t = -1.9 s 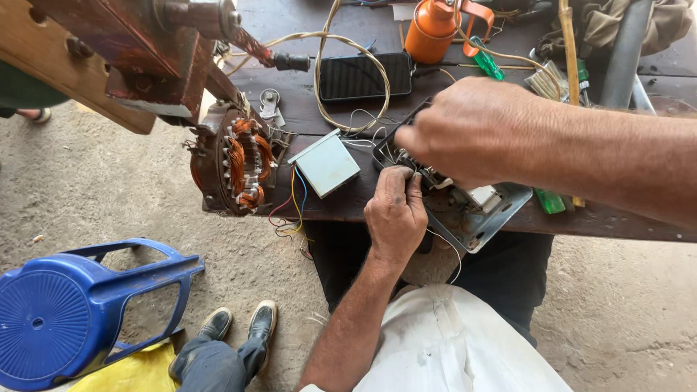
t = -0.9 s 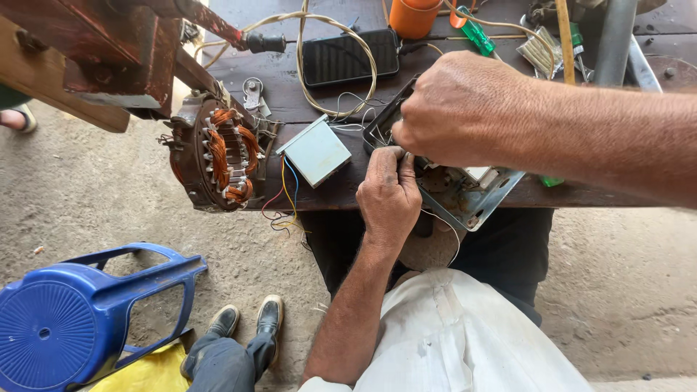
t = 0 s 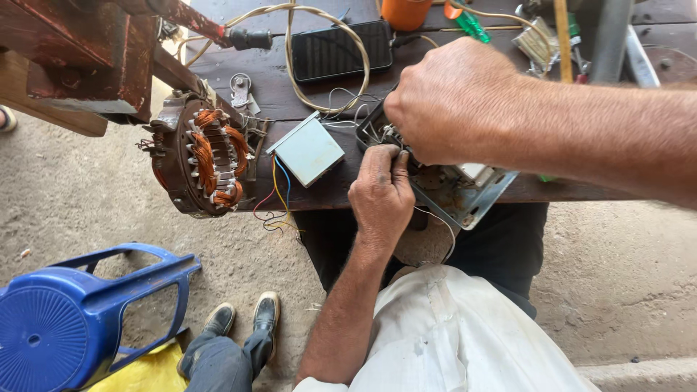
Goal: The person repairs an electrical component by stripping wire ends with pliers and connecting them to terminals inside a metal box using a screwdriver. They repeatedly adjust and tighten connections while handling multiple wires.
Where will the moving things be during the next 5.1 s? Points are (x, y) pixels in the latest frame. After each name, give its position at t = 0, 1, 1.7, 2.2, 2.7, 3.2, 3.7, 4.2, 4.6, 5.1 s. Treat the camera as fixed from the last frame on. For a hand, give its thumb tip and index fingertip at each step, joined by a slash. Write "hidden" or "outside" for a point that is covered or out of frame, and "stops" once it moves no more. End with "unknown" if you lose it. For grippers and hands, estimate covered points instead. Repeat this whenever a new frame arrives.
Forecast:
thin white wire: (442, 221) (423, 207) (423, 207) (423, 205) (419, 202) (415, 200) (424, 207) stops
open metal box with terminal block: (444, 176) (449, 175) (445, 168) (446, 179) (447, 190) (439, 185) (445, 159) (443, 154) stops
left hand: (403, 153)/(399, 151) (399, 164)/(395, 153) (399, 166)/(397, 154) (401, 161)/(393, 156) (402, 168)/(383, 143) (403, 162)/(387, 135) (401, 163)/(389, 129) (405, 171)/(389, 134) stops
right hand: (427, 133)/(440, 117) (440, 119)/(412, 115) (443, 116)/(422, 110) (431, 126)/(417, 118) (439, 136)/(429, 120) (434, 126)/(427, 111) (444, 103)/(456, 95) (474, 91)/(468, 85) (478, 90)/(460, 79) (476, 81)/(450, 71)

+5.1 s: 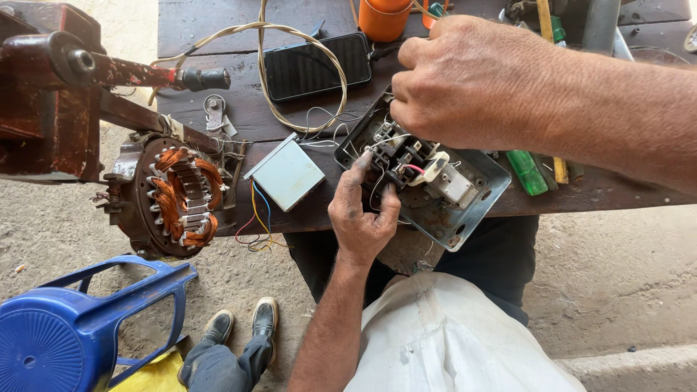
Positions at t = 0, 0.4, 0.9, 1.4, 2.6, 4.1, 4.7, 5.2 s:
yellow-handled screwdriver: hidden (428, 107) (421, 115) hidden hidden (461, 163) (427, 282) (461, 252)
thin white wire: (405, 223) (404, 222) (408, 222) hidden hidden (400, 237) (398, 247) (413, 224)
left hand: (387, 186)/(368, 154) (387, 188)/(367, 154) (389, 187)/(370, 154) (389, 186)/(372, 153) (387, 191)/(370, 155) (370, 201)/(348, 175) (370, 208)/(368, 204) (372, 187)/(362, 182)
right hand: (448, 100)/(422, 92) (452, 113)/(442, 86) (461, 94)/(435, 88) (438, 102)/(453, 91) (429, 110)/(446, 111) (444, 174)/(448, 172) (421, 279)/(429, 262) (445, 240)/(455, 232)

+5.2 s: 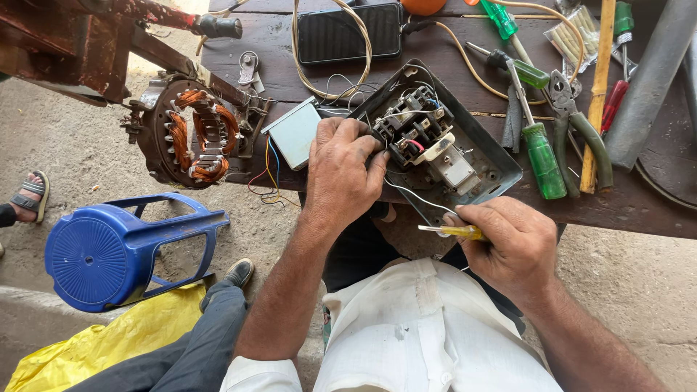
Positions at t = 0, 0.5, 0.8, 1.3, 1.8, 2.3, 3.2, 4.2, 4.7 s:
yellow-handled screwdriver: (462, 232) (440, 235) (459, 262) (464, 243) (446, 245) (519, 213) (579, 105) (557, 99) (557, 99)
pliers with dark green handles: (566, 113) (566, 113) (566, 113) (566, 113) (566, 113) (566, 113) (566, 113) (580, 86) outside
thin white wire: (419, 198) (417, 202) (423, 214) (424, 208) (446, 214) (442, 198) (439, 198) (433, 209) (440, 212)
left hand: (387, 156)/(378, 150) (383, 155)/(378, 143) (380, 158)/(375, 145) (389, 158)/(378, 151) (438, 224)/(441, 212) (429, 208)/(426, 200) (432, 207)/(430, 197) (427, 220)/(427, 209) (431, 220)/(434, 210)
right hand: (447, 218)/(459, 211) (454, 234)/(449, 217) (471, 267)/(463, 247) (497, 247)/(477, 220) (465, 228)/(456, 216) (489, 217)/(493, 186) (561, 115)/(579, 90) (611, 127)/(618, 114) (640, 271)/(643, 256)

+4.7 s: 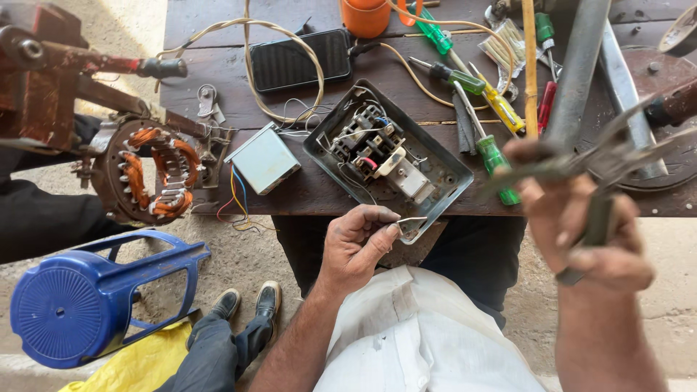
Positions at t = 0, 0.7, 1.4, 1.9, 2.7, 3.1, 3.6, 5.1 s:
pliers with dark green handles: (594, 169) (445, 235) (437, 239) (443, 236) (472, 136) (467, 131) (468, 131) (532, 141)
thin white wire: (401, 221) (428, 216) (419, 224) (413, 219) (433, 250) (431, 250) (433, 251) (421, 230)
left hand: (393, 230)/(396, 220) (421, 224)/(423, 211) (417, 231)/(418, 219) (409, 226)/(409, 216) (418, 259)/(418, 245) (417, 261)/(419, 243) (417, 263)/(420, 246) (410, 239)/(413, 223)
right hand: (570, 258)/(570, 245) (449, 282)/(429, 243) (432, 266)/(437, 266) (444, 273)/(443, 257) (472, 186)/(489, 181) (470, 183)/(486, 178) (471, 184)/(488, 182) (521, 209)/(525, 184)

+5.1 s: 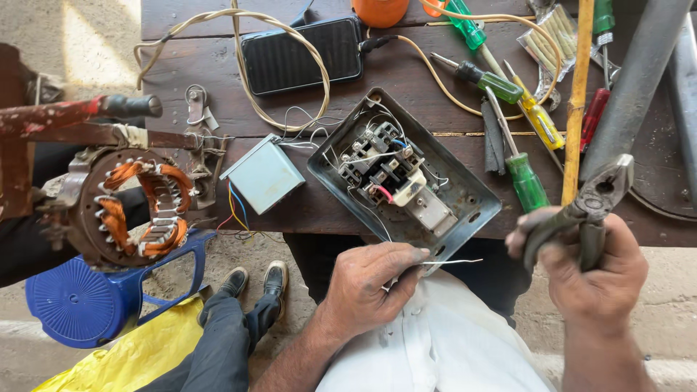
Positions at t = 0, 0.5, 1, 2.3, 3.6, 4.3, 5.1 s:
pliers with dark green handles: (586, 209) (492, 249) (474, 250) (466, 278) (582, 109) (544, 105) (544, 105)
thin white wire: (430, 262) (431, 244) (431, 245) (434, 252) (413, 268) (410, 265) (404, 261)
open metal box with terminal block: (404, 176) (404, 176) (404, 176) (404, 176) (404, 176) (404, 176) (393, 161)
left hand: (417, 270)/(421, 255) (422, 257)/(425, 237) (425, 257)/(423, 241) (428, 263)/(434, 247) (414, 275)/(406, 262) (410, 299)/(394, 277) (347, 190)/(339, 179)
right hand: (551, 255)/(559, 221) (490, 286)/(490, 237) (474, 296)/(461, 264) (476, 317)/(466, 310) (573, 147)/(606, 135) (409, 260)/(409, 249) (415, 269)/(418, 264)

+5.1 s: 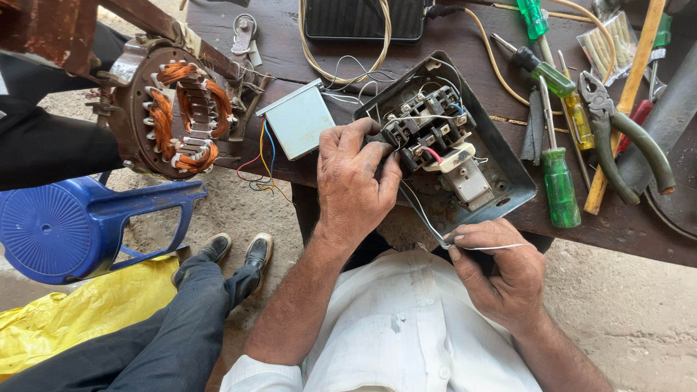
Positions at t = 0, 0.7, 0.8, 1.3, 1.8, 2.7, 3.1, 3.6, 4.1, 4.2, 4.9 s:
thin white wire: (442, 240) (449, 234) (445, 239) (441, 234) (441, 232) (442, 230) (443, 231) (455, 224) (460, 234) (460, 235) (450, 218)
left hand: (395, 161)/(389, 148) (392, 161)/(389, 147) (391, 161)/(389, 146) (399, 166)/(392, 151) (399, 164)/(392, 152) (395, 162)/(391, 150) (395, 161)/(388, 150) (451, 249)/(447, 222) (450, 240)/(452, 232) (451, 240)/(453, 233) (443, 233)/(448, 223)
right hand: (453, 249)/(458, 244) (495, 256)/(482, 248) (491, 255)/(476, 250) (470, 240)/(462, 234) (463, 238)/(460, 231) (481, 239)/(472, 245) (475, 236)/(473, 231) (456, 237)/(457, 227) (474, 225)/(465, 231) (471, 223)/(466, 229) (460, 221)/(459, 208)

